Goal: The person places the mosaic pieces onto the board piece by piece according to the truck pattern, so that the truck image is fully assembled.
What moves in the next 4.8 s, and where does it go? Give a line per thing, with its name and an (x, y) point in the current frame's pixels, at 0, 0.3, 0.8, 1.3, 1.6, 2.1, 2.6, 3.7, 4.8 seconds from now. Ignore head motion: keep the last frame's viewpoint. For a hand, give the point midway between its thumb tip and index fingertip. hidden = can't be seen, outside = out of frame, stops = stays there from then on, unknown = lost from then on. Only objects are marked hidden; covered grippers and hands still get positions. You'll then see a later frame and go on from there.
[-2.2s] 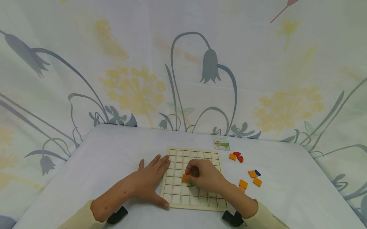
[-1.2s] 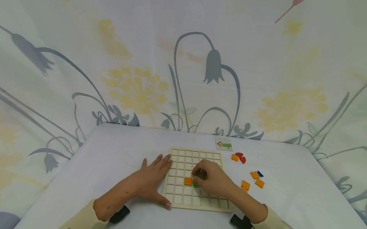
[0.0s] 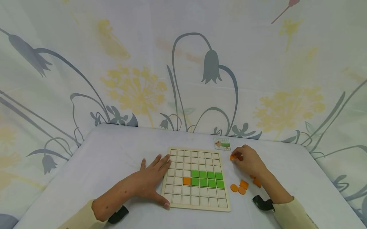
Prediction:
orange square tile: (233, 157) (230, 163) (215, 159) (190, 169) (187, 171) stops
orange square tile: (244, 184) (244, 184) (244, 184) (244, 184) (244, 184) hidden hidden (238, 179) (183, 179)
right hand: (233, 159) (232, 163) (217, 159) (193, 167) (189, 169) (199, 168) (233, 173) (236, 180) (185, 176)

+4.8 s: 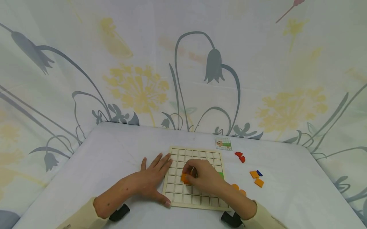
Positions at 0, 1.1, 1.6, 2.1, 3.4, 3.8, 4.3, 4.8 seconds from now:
orange square tile: (254, 174) (254, 174) (254, 174) (254, 174) (227, 171) (203, 170) (178, 173) (171, 176)
right hand: (186, 175) (189, 173) (225, 169) (252, 166) (227, 170) (203, 171) (180, 172) (175, 173)

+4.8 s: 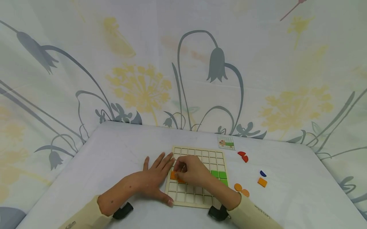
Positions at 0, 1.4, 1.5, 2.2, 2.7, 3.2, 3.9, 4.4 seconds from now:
orange square tile: (262, 182) hidden hidden (261, 181) (254, 179) (222, 172) (195, 165) (192, 162)
right hand: (178, 172) (243, 176) (248, 176) (260, 181) (253, 179) (223, 172) (197, 164) (194, 159)

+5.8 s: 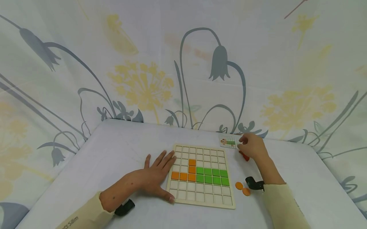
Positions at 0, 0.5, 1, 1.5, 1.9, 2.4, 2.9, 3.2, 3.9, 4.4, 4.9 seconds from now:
red quarter-circle tile: (241, 153) (241, 152) (240, 151) (237, 150) (220, 147) (200, 151) (188, 158) (186, 160) stops
right hand: (240, 144) (242, 151) (242, 152) (238, 150) (222, 146) (203, 151) (191, 157) (189, 159) stops

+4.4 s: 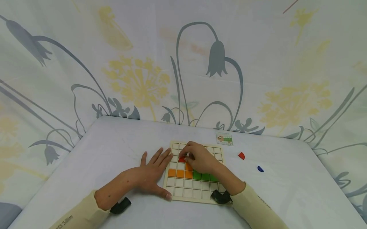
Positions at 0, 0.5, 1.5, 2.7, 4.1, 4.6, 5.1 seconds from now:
red quarter-circle tile: (241, 156) (241, 156) (241, 156) (234, 152) (186, 154) (176, 162) (174, 165)
right hand: (184, 158) (184, 157) (240, 150) (235, 152) (189, 153) (180, 160) (178, 163)

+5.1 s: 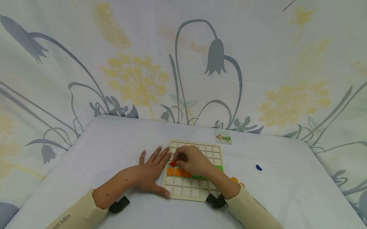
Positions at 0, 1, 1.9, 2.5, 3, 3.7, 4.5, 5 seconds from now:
blue semicircle tile: (259, 167) (259, 167) (257, 167) (257, 167) (255, 165) (224, 161) (180, 166) (180, 166)
right hand: (177, 162) (176, 163) (241, 160) (256, 166) (255, 166) (225, 161) (182, 163) (183, 163)

